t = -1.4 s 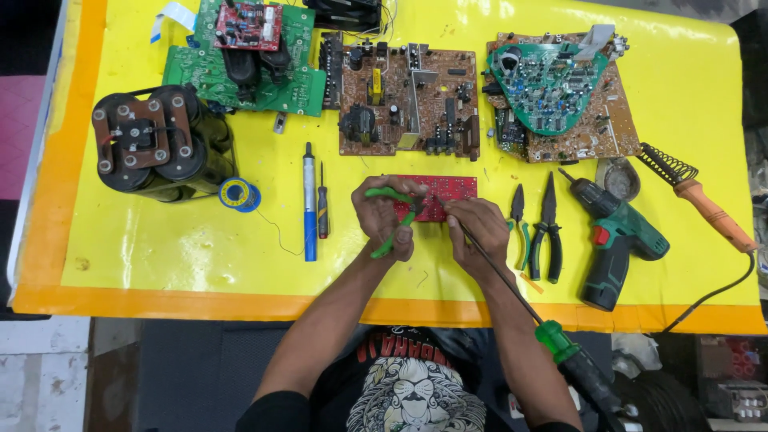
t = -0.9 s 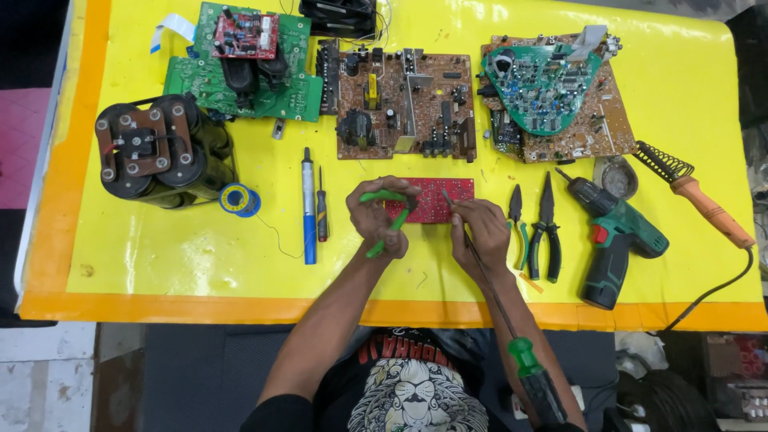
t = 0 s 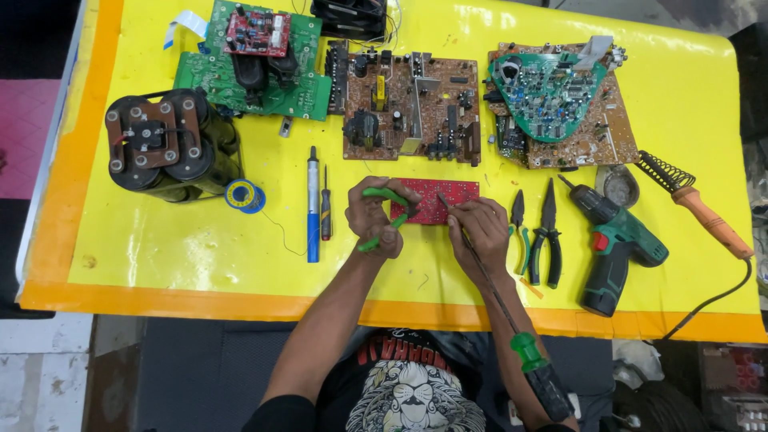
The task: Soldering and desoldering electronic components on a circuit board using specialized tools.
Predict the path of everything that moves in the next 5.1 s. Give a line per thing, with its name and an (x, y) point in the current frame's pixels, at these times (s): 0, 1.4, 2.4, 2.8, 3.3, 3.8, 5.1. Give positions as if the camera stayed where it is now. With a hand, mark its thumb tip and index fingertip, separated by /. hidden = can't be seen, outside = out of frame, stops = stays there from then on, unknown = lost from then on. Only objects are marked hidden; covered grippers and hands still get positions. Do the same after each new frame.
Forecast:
green-handled cutting pliers: (390, 212) (390, 194) (375, 200) (375, 203) (364, 200) (363, 196) (371, 199)
long screwdriver with green and black handle: (509, 317) (518, 310) (530, 306) (530, 303) (524, 311) (527, 300) (531, 301)
left hand: (393, 226)/(385, 179) (369, 181)/(365, 160) (377, 185)/(347, 172) (372, 185)/(347, 174) (356, 181)/(339, 172) (358, 178)/(338, 172) (377, 180)/(354, 169)
right hand: (448, 217)/(445, 212) (463, 210)/(460, 210) (456, 212)/(453, 210) (456, 212)/(454, 211) (457, 213)/(453, 212) (452, 214)/(450, 213) (462, 207)/(459, 208)

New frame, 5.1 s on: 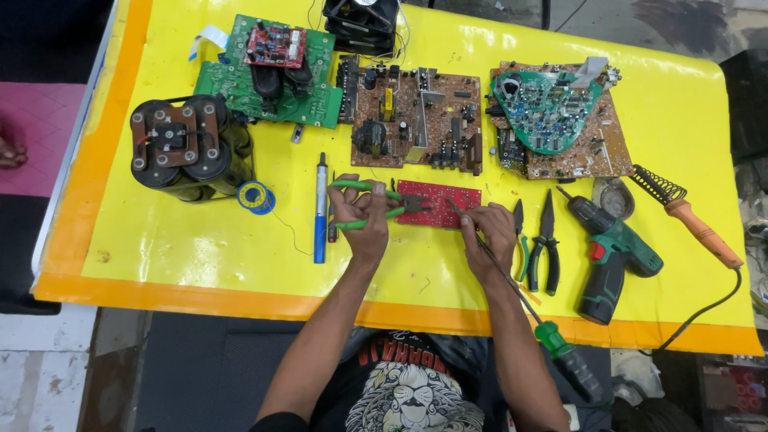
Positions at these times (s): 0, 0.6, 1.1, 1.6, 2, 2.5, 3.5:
right hand: (464, 215)/(461, 216) (452, 220)/(452, 219) (456, 217)/(455, 215) (458, 216)/(456, 213) (470, 209)/(466, 200) (458, 214)/(458, 209) (458, 215)/(457, 213)

